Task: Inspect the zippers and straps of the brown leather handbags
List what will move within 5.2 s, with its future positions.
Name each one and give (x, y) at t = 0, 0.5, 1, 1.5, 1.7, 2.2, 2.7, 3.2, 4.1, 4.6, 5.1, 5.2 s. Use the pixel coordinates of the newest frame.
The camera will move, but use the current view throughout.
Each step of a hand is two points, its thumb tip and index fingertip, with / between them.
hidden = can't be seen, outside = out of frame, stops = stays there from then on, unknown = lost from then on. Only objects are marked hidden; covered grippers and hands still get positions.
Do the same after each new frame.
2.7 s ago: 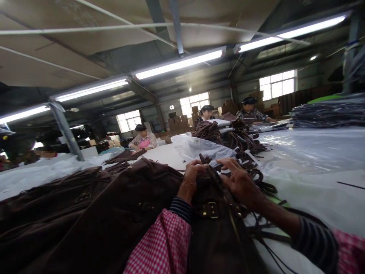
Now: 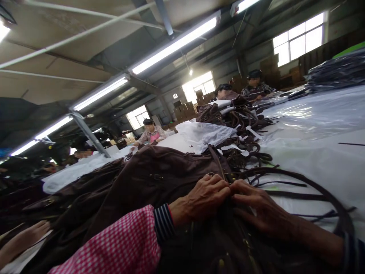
brown leather handbag: (194, 213) (185, 225) (183, 223) (183, 216) (183, 209) (182, 203) (189, 215) (189, 214) (181, 220) stops
left hand: (225, 201)/(228, 197) (192, 196)/(194, 201) (192, 211)/(199, 206) (206, 190)/(196, 197) (206, 194)/(214, 191) (206, 195)/(207, 190) (209, 192)/(209, 191) (208, 192)/(208, 192) (210, 196)/(209, 193) (210, 195)/(209, 193) (206, 188)/(206, 192) (206, 188)/(206, 192)
right hand: (234, 209)/(231, 209) (232, 206)/(241, 215) (216, 187)/(214, 187) (214, 186)/(213, 186) (213, 186)/(210, 183) (211, 195)/(210, 195) (261, 188)/(261, 193) (284, 199)/(288, 210) (250, 210)/(227, 208) (226, 192)/(226, 195) (220, 201)/(229, 206) (221, 192)/(229, 197)

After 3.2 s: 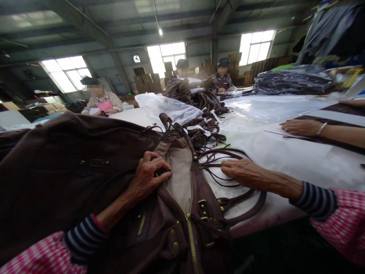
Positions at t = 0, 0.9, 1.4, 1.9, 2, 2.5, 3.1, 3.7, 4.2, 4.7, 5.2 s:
brown leather handbag: (145, 198) (135, 206) (138, 204) (136, 206) (136, 205) (129, 187) (132, 197) (133, 207) (132, 205) (133, 207) (134, 208)
bundled brown shoulder strap: hidden hidden hidden hidden hidden hidden (201, 132) (192, 169) (196, 171) (194, 173) (193, 173)
right hand: (230, 171)/(231, 179) (207, 184)/(188, 185) (187, 170)/(187, 173) (181, 179)/(190, 182) (183, 171)/(191, 174) unknown

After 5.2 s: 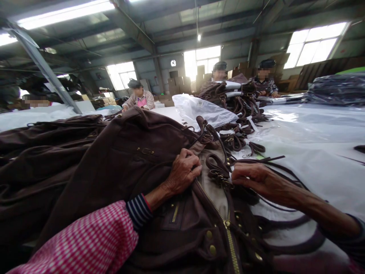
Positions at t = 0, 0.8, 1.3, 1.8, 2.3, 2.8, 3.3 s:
brown leather handbag: (168, 194) (169, 195) (168, 195) (168, 196) (168, 195) (171, 194) (176, 185)
bundled brown shoulder strap: (228, 177) (225, 174) (220, 168) (213, 165) (209, 165) (212, 162) (219, 162)
left hand: (202, 167)/(200, 170) (201, 167)/(200, 170) (201, 166)/(199, 170) (201, 167)/(199, 170) (201, 167)/(200, 170) (197, 173)/(201, 172) (201, 159)/(199, 163)
right hand: (233, 181)/(239, 188) (235, 176)/(237, 187) (225, 177)/(220, 183) (217, 176)/(215, 181) (214, 175)/(212, 180) (216, 176)/(210, 182) (227, 168)/(219, 167)

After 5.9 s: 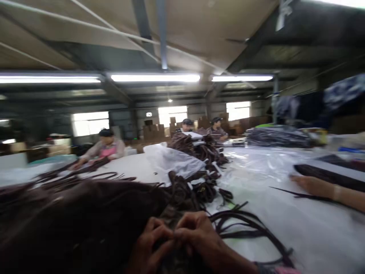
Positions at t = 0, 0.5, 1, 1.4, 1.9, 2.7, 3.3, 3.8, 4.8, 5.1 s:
brown leather handbag: (131, 236) (145, 226) (158, 217) outside outside outside outside outside (155, 259) (155, 269)
bundled brown shoulder strap: hidden hidden hidden (200, 239) hidden hidden hidden hidden outside outside

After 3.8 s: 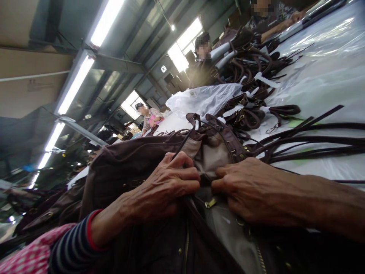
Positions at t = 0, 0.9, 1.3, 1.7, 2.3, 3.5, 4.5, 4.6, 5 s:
brown leather handbag: (182, 209) (179, 196) (181, 201) (179, 197) (177, 199) (177, 215) (177, 209) (176, 210) (170, 224)
small green sticker: hidden hidden hidden hidden (286, 109) (260, 137) (210, 198) (208, 198) (204, 198)
left hand: (183, 194)/(189, 198) (194, 200)/(206, 201) (194, 198)/(205, 202) (195, 198)/(205, 202) (195, 201)/(204, 203) (195, 199)/(203, 204) (180, 204)/(183, 203) (180, 202)/(185, 203) (175, 198)/(186, 204)
right hand: (228, 197)/(226, 200) (258, 142)/(248, 142) (295, 120)/(290, 123) (298, 123)/(294, 121) (283, 102)/(288, 102) (257, 133)/(261, 135) (218, 197)/(213, 200) (214, 191)/(204, 194) (200, 191)/(194, 186)

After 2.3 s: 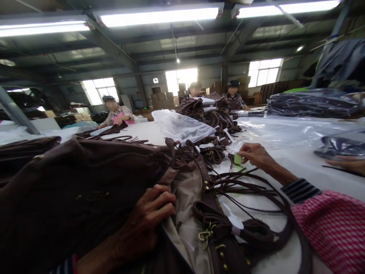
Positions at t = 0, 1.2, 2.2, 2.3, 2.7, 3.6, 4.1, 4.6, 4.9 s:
brown leather handbag: (145, 213) (142, 231) (152, 219) (153, 219) (138, 237) (139, 256) (135, 243) (141, 237) (144, 234)
bundled brown shoulder strap: (233, 225) (233, 225) hidden hidden hidden (218, 225) (189, 152) hidden hidden
small green sticker: (238, 159) (225, 172) (180, 214) (181, 213) (178, 213) (169, 212) hidden hidden hidden
left hand: (164, 217)/(172, 219) (166, 214)/(173, 219) (161, 212)/(163, 212) (161, 210)/(164, 213) (154, 207)/(163, 215) (142, 216)/(167, 210) (141, 218)/(162, 212) (148, 186)/(158, 195) (157, 180)/(167, 187)
right hand: (237, 155)/(239, 156) (225, 168)/(225, 170) (186, 214)/(182, 217) (186, 207)/(178, 208) (172, 206)/(169, 200) (217, 238)/(196, 205) (189, 160)/(179, 146) (175, 178)/(177, 171) (162, 191)/(157, 185)

